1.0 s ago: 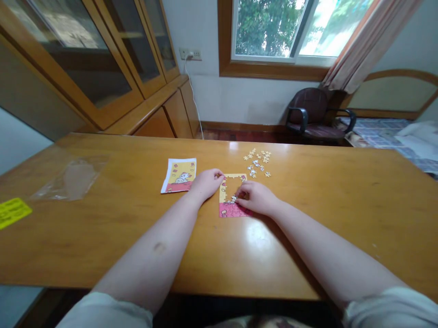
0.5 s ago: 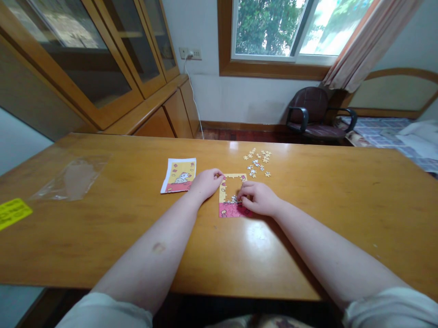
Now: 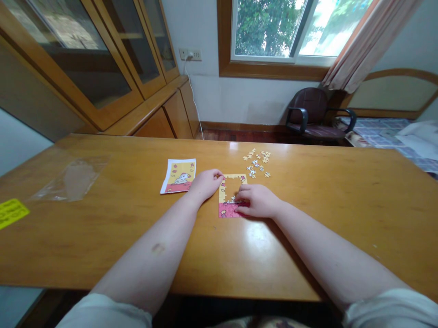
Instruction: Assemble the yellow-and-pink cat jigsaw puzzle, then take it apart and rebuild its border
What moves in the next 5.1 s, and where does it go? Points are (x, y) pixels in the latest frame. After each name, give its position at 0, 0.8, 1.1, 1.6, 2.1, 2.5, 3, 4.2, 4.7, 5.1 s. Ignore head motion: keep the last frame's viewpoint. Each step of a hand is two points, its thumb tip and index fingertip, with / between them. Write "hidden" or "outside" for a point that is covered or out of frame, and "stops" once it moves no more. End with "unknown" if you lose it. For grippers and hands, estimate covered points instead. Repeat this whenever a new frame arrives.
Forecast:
yellow-and-white jigsaw piece: (261, 169) (261, 169) (262, 169) (263, 169) (264, 169) (262, 172) (261, 172) (230, 203) stops
right hand: (237, 210)/(236, 204) (238, 197)/(236, 196) (256, 176)/(255, 176) (257, 173)/(258, 169) (269, 171)/(263, 166) (262, 171)/(261, 172) (263, 172)/(262, 174) (232, 221)/(235, 220) (224, 218)/(232, 210) (223, 218)/(231, 209)

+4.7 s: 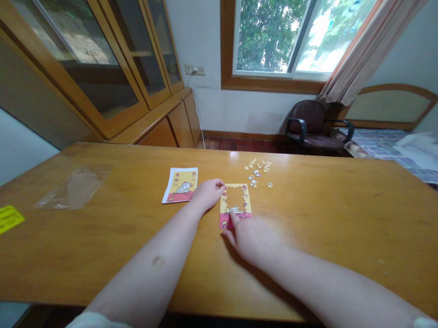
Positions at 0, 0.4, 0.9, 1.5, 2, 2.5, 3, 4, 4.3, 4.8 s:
yellow-and-white jigsaw piece: (254, 186) (254, 186) (254, 186) (253, 187) (254, 188) (253, 191) (244, 207) (242, 211) stops
right hand: (226, 230)/(233, 220) (224, 229)/(232, 219) (225, 224)/(231, 218) (254, 188)/(256, 186) (254, 188)/(256, 189) (258, 190)/(258, 192) (246, 216)/(245, 216) (238, 235)/(243, 213) (236, 230)/(243, 215) (235, 227)/(243, 213)

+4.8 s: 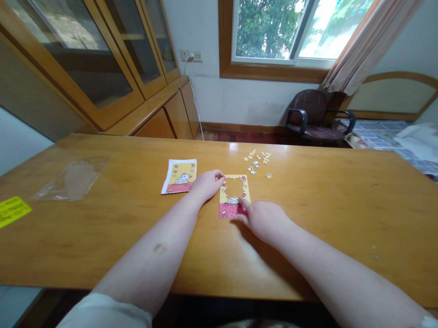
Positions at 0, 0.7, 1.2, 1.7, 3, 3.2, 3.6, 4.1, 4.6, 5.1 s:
white patterned jigsaw piece: (253, 172) (253, 172) (254, 173) (253, 180) (255, 185) (255, 185) (254, 184) (253, 186) (242, 197) (245, 198)
right hand: (234, 216)/(242, 204) (252, 179)/(255, 172) (254, 174)/(258, 170) (257, 179)/(254, 178) (259, 184)/(257, 185) (256, 184)/(256, 184) (258, 185)/(253, 183) (254, 189)/(253, 184) (242, 200)/(242, 201) (247, 201)/(253, 205)

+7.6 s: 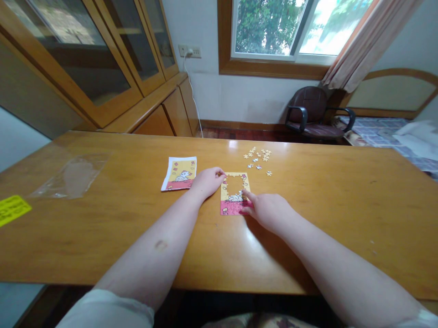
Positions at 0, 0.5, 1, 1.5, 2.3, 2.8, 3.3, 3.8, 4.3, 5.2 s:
white patterned jigsaw piece: (259, 167) (259, 167) (259, 167) (258, 170) (258, 174) (254, 178) (233, 187) stops
right hand: (242, 208)/(244, 192) (239, 210)/(242, 193) (254, 179)/(258, 175) (249, 179)/(251, 168) (257, 175)/(258, 175) (255, 178)/(255, 178) (234, 187)/(233, 186) (240, 188)/(234, 190) (246, 181)/(240, 180) (250, 175)/(249, 174)

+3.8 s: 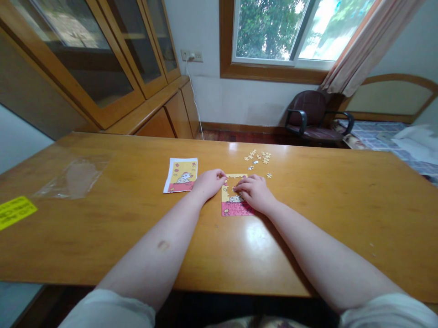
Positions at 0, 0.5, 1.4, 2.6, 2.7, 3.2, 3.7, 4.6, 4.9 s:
yellow-and-white jigsaw piece: (250, 168) (250, 168) (252, 173) (257, 176) stops
white patterned jigsaw piece: (256, 162) (256, 162) (256, 162) (256, 168) (256, 169) (256, 168) (255, 168) (239, 195) (238, 198)
right hand: (241, 190)/(234, 191) (246, 183)/(240, 182) (250, 177)/(250, 176) (261, 168)/(259, 168) (259, 168)/(259, 167) (258, 169)/(258, 169) (258, 169)/(257, 170) (242, 203)/(239, 202) (242, 209)/(239, 208)

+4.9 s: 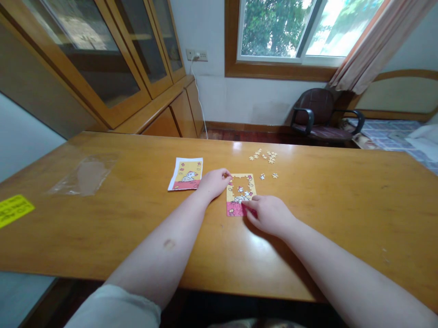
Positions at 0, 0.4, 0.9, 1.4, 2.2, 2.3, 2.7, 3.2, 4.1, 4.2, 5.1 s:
right hand: (248, 210)/(244, 208) (249, 206)/(243, 200) (250, 203)/(244, 195) (248, 204)/(241, 195) (246, 196)/(242, 188) (244, 195)/(240, 188) (245, 193)/(240, 188) (248, 183)/(246, 181) (240, 187)/(240, 186) stops

